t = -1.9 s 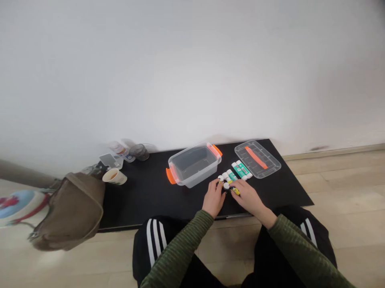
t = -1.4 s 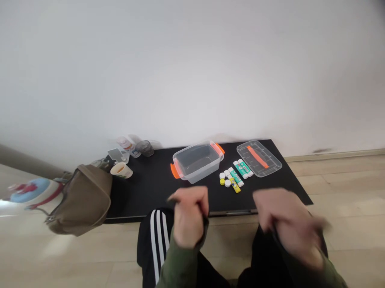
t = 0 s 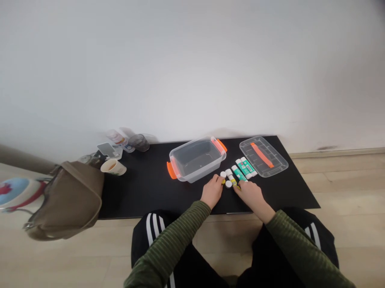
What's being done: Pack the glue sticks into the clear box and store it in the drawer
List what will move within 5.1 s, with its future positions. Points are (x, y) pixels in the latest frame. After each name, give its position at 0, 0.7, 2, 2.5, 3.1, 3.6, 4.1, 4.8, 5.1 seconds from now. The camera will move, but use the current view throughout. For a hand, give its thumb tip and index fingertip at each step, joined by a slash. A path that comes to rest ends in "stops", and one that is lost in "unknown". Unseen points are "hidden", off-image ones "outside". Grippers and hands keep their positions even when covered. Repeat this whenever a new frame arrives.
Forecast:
yellow glue stick: (235, 184) (232, 185) (230, 187) (227, 187) (216, 184) (215, 179) (216, 182) (216, 186) (216, 186)
green glue stick: (239, 174) (239, 174) (239, 174) (239, 174) (239, 174) (239, 174) (238, 175) (237, 174) (231, 180)
yellow glue cap: (223, 182) (218, 177) (220, 179) (221, 180) (215, 175) stops
white glue cap: (229, 184) (229, 184) (229, 184) (229, 184) (229, 184) (229, 184) (229, 184) (225, 178) (218, 174)
left hand: (221, 186)/(224, 181) (220, 177)/(217, 176) (221, 180)/(221, 175) (222, 181)/(222, 178) (217, 183)/(215, 173) (217, 182)/(217, 174) (229, 186)/(232, 182) (226, 180)/(225, 175) (215, 172)/(217, 171)
right hand: (235, 187)/(240, 188) (233, 189)/(234, 188) (231, 190)/(230, 185) (229, 191)/(229, 190) (242, 179)/(240, 177) (244, 178)/(242, 176) (240, 180)/(240, 178) (239, 180)/(239, 177) (235, 187)/(232, 180)

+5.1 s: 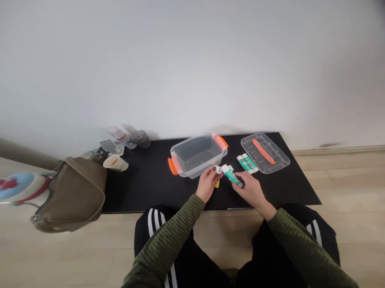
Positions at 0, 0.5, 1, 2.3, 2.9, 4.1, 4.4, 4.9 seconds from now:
green glue stick: (244, 165) (244, 165) (244, 165) (244, 165) (244, 165) (236, 171) (231, 176) (231, 177)
white glue cap: (219, 170) (218, 170) (220, 172) (231, 169) (225, 169) (230, 166) stops
white glue cap: hidden hidden hidden hidden (224, 175) (218, 169) (216, 168) (219, 171)
left hand: (216, 168)/(218, 167) (217, 170)/(217, 167) (220, 172)/(219, 168) (225, 177)/(228, 169) (223, 180)/(227, 173) (215, 170)/(216, 167) stops
right hand: (236, 182)/(233, 176) (235, 183)/(231, 176) (234, 185)/(230, 177) (236, 183)/(238, 183) (229, 182)/(233, 181) (240, 176)/(239, 171) (236, 182)/(233, 175) (237, 182)/(233, 175)

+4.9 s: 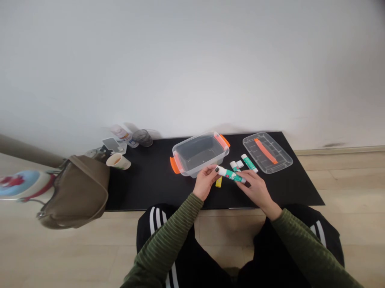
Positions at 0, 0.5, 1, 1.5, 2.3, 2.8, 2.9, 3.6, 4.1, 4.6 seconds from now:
green glue stick: (249, 163) (249, 163) (249, 163) (249, 163) (250, 162) (250, 163) (251, 162) (237, 180) stops
white glue cap: (240, 164) (240, 164) (240, 164) (240, 164) (240, 169) (239, 172) (231, 174) (221, 174) (224, 175) (224, 178)
left hand: (218, 169)/(217, 167) (220, 172)/(221, 169) (227, 177)/(223, 166) (223, 183)/(225, 172) (243, 166)/(244, 164) (235, 176)/(230, 170) (228, 177)/(224, 170) (225, 177)/(220, 172) (224, 174)/(225, 170) (227, 178)/(227, 174)
right hand: (239, 181)/(235, 174) (238, 183)/(235, 176) (231, 187)/(229, 185) (231, 181)/(235, 181) (249, 166)/(250, 162) (250, 166)/(249, 164) (249, 166)/(249, 163) (238, 184)/(232, 176) (238, 183)/(234, 176) (237, 186)/(234, 178)

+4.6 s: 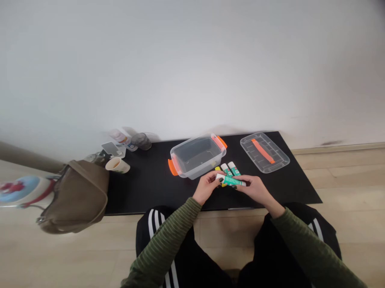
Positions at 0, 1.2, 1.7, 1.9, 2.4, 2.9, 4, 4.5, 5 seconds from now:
green glue stick: (235, 170) (235, 170) (235, 170) (235, 170) (235, 170) (239, 169) (193, 164) stops
green glue stick: (232, 182) (207, 162) (185, 167) (185, 169) (181, 172) stops
white glue cap: (231, 165) (231, 165) (231, 165) (231, 165) (231, 165) (236, 163) (190, 157) stops
white glue cap: (220, 178) (205, 149) (181, 161) (182, 162) (175, 164) stops
left hand: (224, 179)/(225, 174) (179, 155)/(177, 155) (179, 162)/(176, 159) (179, 164)/(176, 158) (179, 163)/(175, 158) (180, 161)/(176, 158) (180, 164)/(177, 159) stops
right hand: (235, 186)/(232, 179) (208, 165)/(208, 158) (187, 172)/(191, 166) (190, 173)/(190, 169) (240, 167)/(238, 163) (240, 173)/(243, 172) (199, 171)/(200, 169) (209, 169)/(205, 164) (230, 176)/(230, 174)

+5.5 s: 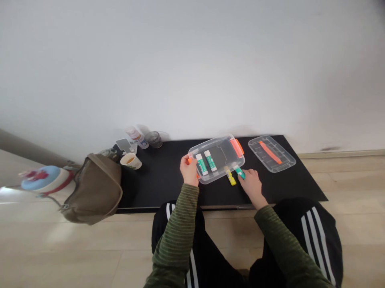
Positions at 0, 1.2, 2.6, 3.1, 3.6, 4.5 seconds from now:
clear box with orange latches: (215, 159) (218, 160) (220, 160) (219, 160) (223, 162) (232, 165)
yellow glue stick: (230, 177) (230, 177) (232, 176) (253, 175) (230, 160) (234, 169)
green glue stick: (239, 172) (215, 160) stops
yellow glue cap: (227, 170) hidden (229, 170) (257, 168) (229, 154) (233, 161)
white glue cap: (235, 166) (212, 153) stops
left hand: (197, 159)/(192, 155) (198, 161)/(195, 156) (199, 161)/(195, 155) (199, 161)/(195, 155) (203, 161)/(200, 156) (210, 163)/(208, 156)
right hand: (240, 176)/(241, 174) (215, 163)/(218, 163) (231, 178)/(233, 174) (253, 173)/(255, 174) (230, 161)/(233, 160) (237, 161)/(235, 160)

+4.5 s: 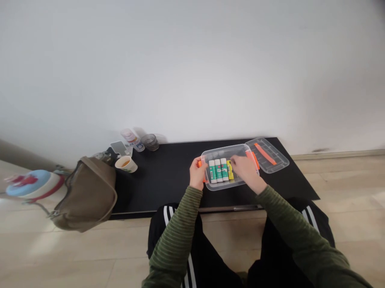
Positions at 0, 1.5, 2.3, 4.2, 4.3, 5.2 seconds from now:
clear lid with orange handle: (267, 155) (277, 130) (240, 170) (234, 166) stops
yellow glue stick: (230, 170) (238, 174) stops
yellow glue cap: (229, 162) (236, 168) hidden hidden hidden hidden
right hand: (233, 162)/(232, 162) (304, 150)/(305, 148) (260, 152)/(259, 154) (251, 160)/(251, 154) unknown

